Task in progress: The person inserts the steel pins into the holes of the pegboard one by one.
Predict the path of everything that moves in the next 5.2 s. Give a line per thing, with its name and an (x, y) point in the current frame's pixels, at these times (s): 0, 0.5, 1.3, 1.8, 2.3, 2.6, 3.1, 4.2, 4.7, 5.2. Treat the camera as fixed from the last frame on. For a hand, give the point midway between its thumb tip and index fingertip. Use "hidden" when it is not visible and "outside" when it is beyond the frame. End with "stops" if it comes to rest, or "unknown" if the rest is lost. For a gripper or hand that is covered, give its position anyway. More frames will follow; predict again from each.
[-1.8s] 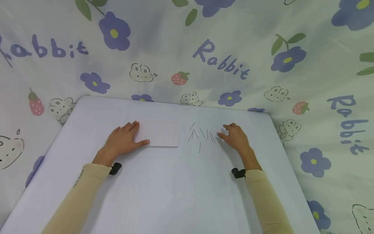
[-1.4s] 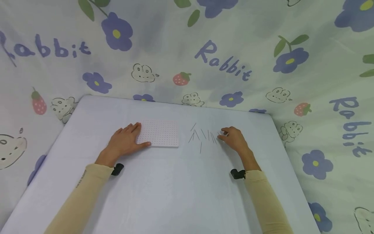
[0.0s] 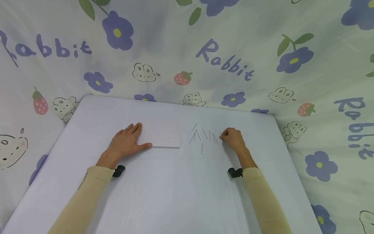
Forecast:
thin steel pin: (221, 136) (220, 136) (220, 135) (216, 132) (205, 125) (196, 123) (183, 123) (170, 125) stops
right hand: (216, 137) (216, 137) (216, 138) (211, 133) (200, 125) (191, 122) (179, 121) (164, 123) stops

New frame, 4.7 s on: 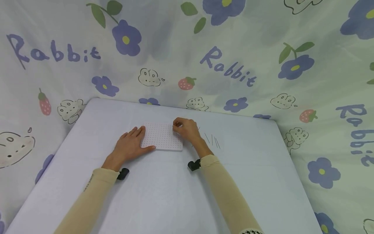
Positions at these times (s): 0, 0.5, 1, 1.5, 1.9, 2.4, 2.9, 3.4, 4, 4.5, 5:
right hand: (167, 126) (168, 128) (189, 125) (209, 131) (211, 134) (215, 137) (213, 142) stops

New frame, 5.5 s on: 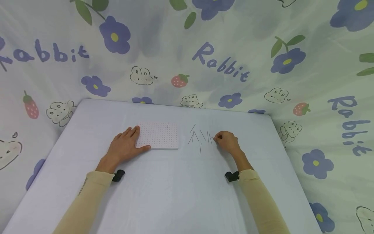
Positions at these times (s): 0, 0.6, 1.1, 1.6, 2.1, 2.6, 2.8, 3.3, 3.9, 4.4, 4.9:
thin steel pin: (214, 138) (214, 139) (210, 134) (200, 129) (189, 128) (183, 126) (181, 125) (178, 124) stops
right hand: (209, 139) (209, 139) (205, 134) (194, 129) (184, 126) (177, 124) (175, 123) (172, 122) stops

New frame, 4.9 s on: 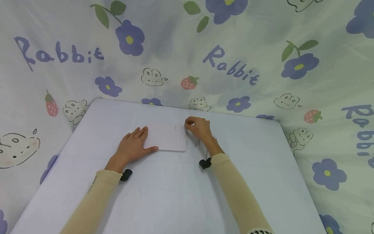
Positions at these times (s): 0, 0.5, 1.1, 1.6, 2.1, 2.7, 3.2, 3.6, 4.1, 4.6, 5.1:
right hand: (179, 124) (188, 124) (202, 126) (208, 130) (212, 136) (212, 140) stops

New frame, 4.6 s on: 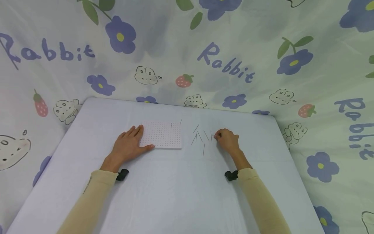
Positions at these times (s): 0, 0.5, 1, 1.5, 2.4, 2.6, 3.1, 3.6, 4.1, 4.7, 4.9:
thin steel pin: (214, 137) (214, 137) (212, 134) (199, 127) (171, 129) (170, 129) (166, 129) stops
right hand: (209, 137) (209, 138) (208, 135) (193, 127) (165, 127) (163, 128) (160, 127) stops

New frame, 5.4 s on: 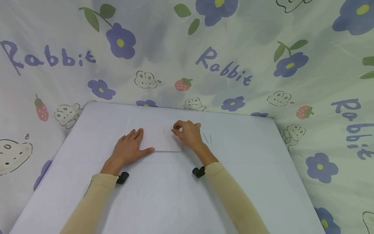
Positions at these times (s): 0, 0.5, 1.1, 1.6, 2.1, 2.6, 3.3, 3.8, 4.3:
right hand: (166, 129) (186, 127) (202, 132) (204, 137) (205, 138) (206, 138) (206, 139) (207, 140) (203, 135)

